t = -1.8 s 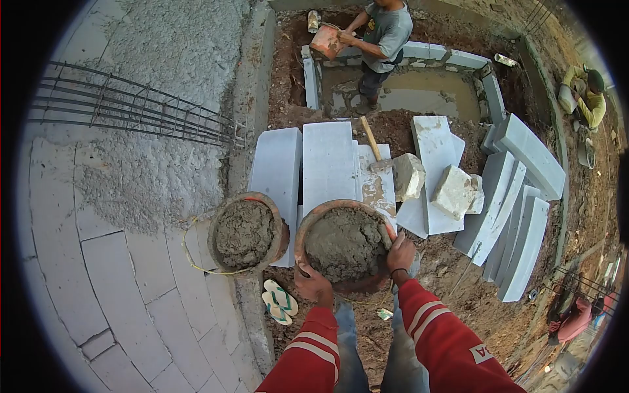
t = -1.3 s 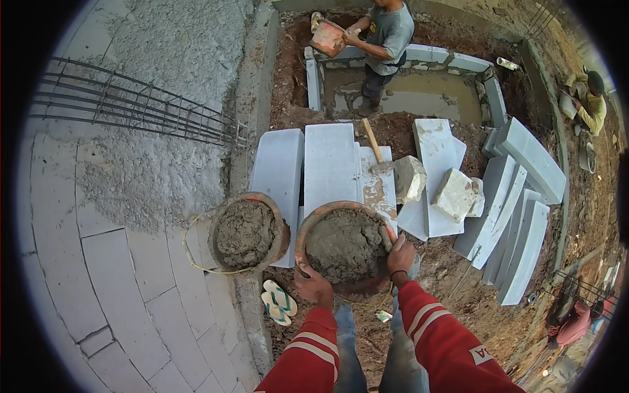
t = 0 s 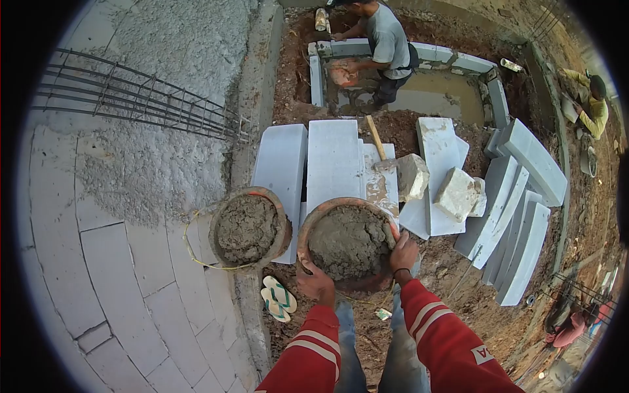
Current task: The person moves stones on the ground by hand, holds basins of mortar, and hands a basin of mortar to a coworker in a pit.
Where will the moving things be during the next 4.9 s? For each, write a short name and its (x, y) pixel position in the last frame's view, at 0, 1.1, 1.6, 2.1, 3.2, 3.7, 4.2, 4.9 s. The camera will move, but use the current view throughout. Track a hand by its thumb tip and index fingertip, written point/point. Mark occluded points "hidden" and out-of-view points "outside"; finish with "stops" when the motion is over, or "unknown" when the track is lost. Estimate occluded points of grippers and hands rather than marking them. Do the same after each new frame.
orange bucket full of mortar: (349, 244) (349, 243) (350, 243) (349, 243) (343, 249) (352, 244) (362, 239) (405, 195)
empty orange bucket with mortar stains: (343, 73) (343, 73) (343, 73) (343, 73) (343, 73) (343, 73) (443, 193) (537, 244)
left hand: (304, 257)/(300, 266) (304, 257)/(300, 262) (304, 257)/(300, 264) (305, 257)/(299, 263) (291, 268)/(287, 262) (385, 307)/(377, 294) (379, 282)/(369, 284) (420, 237)/(411, 245)
right hand: (405, 230)/(400, 240) (406, 229)/(401, 240) (406, 229)/(400, 239) (406, 230)/(400, 240) (390, 281)/(382, 287) (447, 237)/(443, 247) (443, 227)/(443, 229) (504, 293)/(506, 292)

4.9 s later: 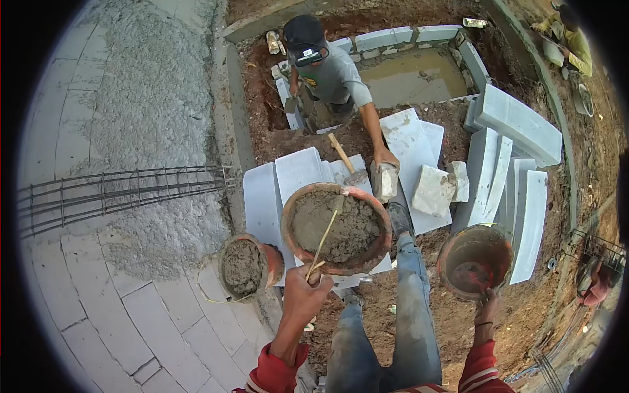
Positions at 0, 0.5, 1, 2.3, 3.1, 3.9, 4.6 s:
orange bucket full of mortar: (336, 229) (353, 241) (364, 256) (371, 245) (367, 232) (349, 223) (365, 228)
empty orange bucket with mortar stains: (476, 261) (459, 297) (456, 296) (497, 221) stops
left hand: (327, 276)/(314, 285) (354, 274)/(343, 285) (370, 287)/(363, 297) (368, 276)/(364, 280) (379, 267)/(377, 258) (383, 168)/(374, 152) (323, 253)/(307, 226)
right hand: (488, 287)/(491, 285) (470, 321)/(469, 321) (465, 325)/(462, 326) (487, 247)/(484, 246) (373, 229)/(368, 239) (383, 246)/(380, 250) (392, 244)/(389, 249)

